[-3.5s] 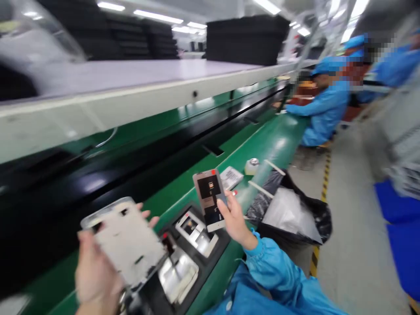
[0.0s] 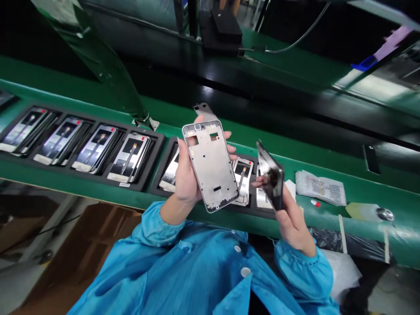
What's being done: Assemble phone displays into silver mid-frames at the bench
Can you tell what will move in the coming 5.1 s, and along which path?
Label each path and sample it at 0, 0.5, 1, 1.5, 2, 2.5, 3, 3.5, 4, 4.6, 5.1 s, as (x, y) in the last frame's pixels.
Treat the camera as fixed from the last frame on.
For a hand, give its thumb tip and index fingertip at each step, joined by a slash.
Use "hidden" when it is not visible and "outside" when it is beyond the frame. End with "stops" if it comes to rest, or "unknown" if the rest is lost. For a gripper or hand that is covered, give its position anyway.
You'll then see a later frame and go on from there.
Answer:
silver phone mid-frame: (210, 166) (201, 159) (211, 155) (227, 150) (251, 160) (273, 159) (326, 178) (311, 187) (288, 171) (315, 213) (296, 203)
black phone display: (270, 175) (239, 183) (264, 165) (255, 171) (287, 185) (277, 162) (312, 168) (319, 183) (290, 170) (315, 213) (296, 203)
left hand: (179, 129)/(203, 113) (174, 130)/(190, 111) (196, 137)/(204, 116) (207, 137)/(216, 113) (218, 166)/(229, 131) (269, 148)/(260, 121) (312, 171)/(313, 142) (319, 185)/(327, 154) (280, 141)/(280, 130) (303, 168)/(305, 184) (313, 168)/(298, 179)
right hand: (273, 215)/(265, 179) (243, 214)/(241, 181) (262, 200)/(251, 169) (254, 212)/(250, 172) (272, 234)/(268, 181) (274, 200)/(266, 162) (268, 187)/(284, 162) (273, 203)/(285, 172) (260, 185)/(266, 165) (335, 188)/(282, 197) (324, 172)/(289, 193)

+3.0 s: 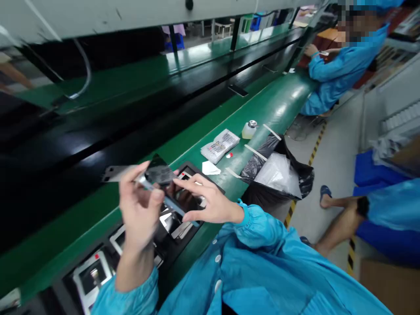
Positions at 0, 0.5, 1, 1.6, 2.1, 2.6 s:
silver phone mid-frame: (164, 198) (176, 202) (156, 208) (173, 240) (179, 227) (142, 198)
black phone display: (169, 184) (177, 193) (156, 205) (173, 240) (179, 227) (142, 198)
left hand: (165, 191)/(151, 165) (176, 198)/(161, 169) (115, 204)/(130, 176) (138, 216)/(176, 200) (160, 192)/(182, 189) (74, 166)/(116, 154)
right hand: (171, 222)/(169, 183) (188, 226)/(178, 187) (171, 223)/(164, 197) (176, 196)/(183, 218) (172, 182)/(191, 201) (177, 208)/(196, 228)

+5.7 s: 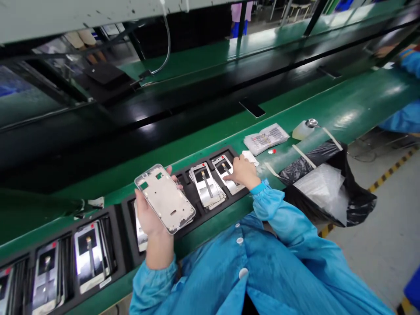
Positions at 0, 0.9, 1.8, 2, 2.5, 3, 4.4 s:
silver phone mid-frame: (165, 199) (216, 190) (223, 168) (211, 172) (215, 178) (211, 193) (165, 156)
black phone display: (227, 173) (211, 159) (220, 147) (208, 143) (223, 139) (222, 136) (224, 161)
left hand: (134, 183)/(161, 168) (205, 191)/(214, 166) (220, 169)/(221, 155) (198, 160)/(214, 162) (183, 155)/(228, 160) (166, 164)/(233, 166) (112, 139)/(156, 109)
right hand: (222, 177)/(233, 163) (224, 154)/(219, 147) (263, 142)/(263, 152) (271, 141)/(277, 150) (273, 147)/(280, 151) (251, 165)/(231, 175) (239, 209)/(223, 160)

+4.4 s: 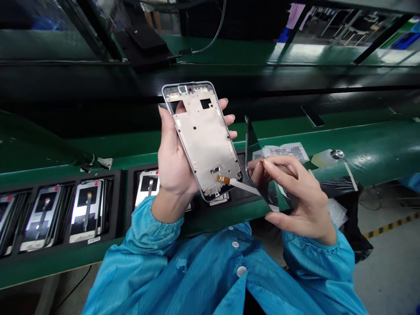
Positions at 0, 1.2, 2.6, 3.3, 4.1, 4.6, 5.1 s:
silver phone mid-frame: (202, 140) (226, 163) (176, 211) (182, 167) (246, 123) (259, 114) (259, 114)
black phone display: (259, 164) (231, 144) (176, 211) (182, 167) (246, 123) (259, 114) (259, 114)
stack of printed bubble-wrap bags: (283, 153) (283, 153) (283, 153) (283, 153) (277, 150) (273, 144) (274, 133)
left hand: (155, 105)/(205, 90) (222, 158)/(219, 112) (164, 142)/(205, 145) (136, 113)/(175, 115) unknown
right hand: (261, 218)/(266, 164) (220, 191)/(224, 145) (227, 185)/(226, 196) (211, 185)/(223, 204) (275, 153)/(280, 158) (274, 143)/(274, 150) (280, 129)/(281, 132)

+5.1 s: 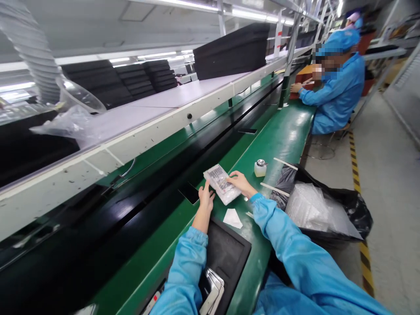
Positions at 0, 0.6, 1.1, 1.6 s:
stack of printed bubble-wrap bags: (221, 184) (205, 194) (188, 211) (204, 225)
left hand: (210, 176)/(210, 177) (207, 187)/(202, 190) (179, 207)/(177, 196) (209, 232)/(197, 224)
right hand: (223, 177)/(226, 178) (211, 219)/(216, 217) (280, 197)/(289, 207) (279, 191)/(275, 190)

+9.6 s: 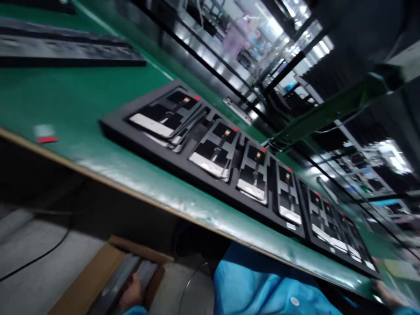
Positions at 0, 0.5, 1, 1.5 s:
stack of printed bubble-wrap bags: (125, 284) (212, 269) (335, 248) (389, 238)

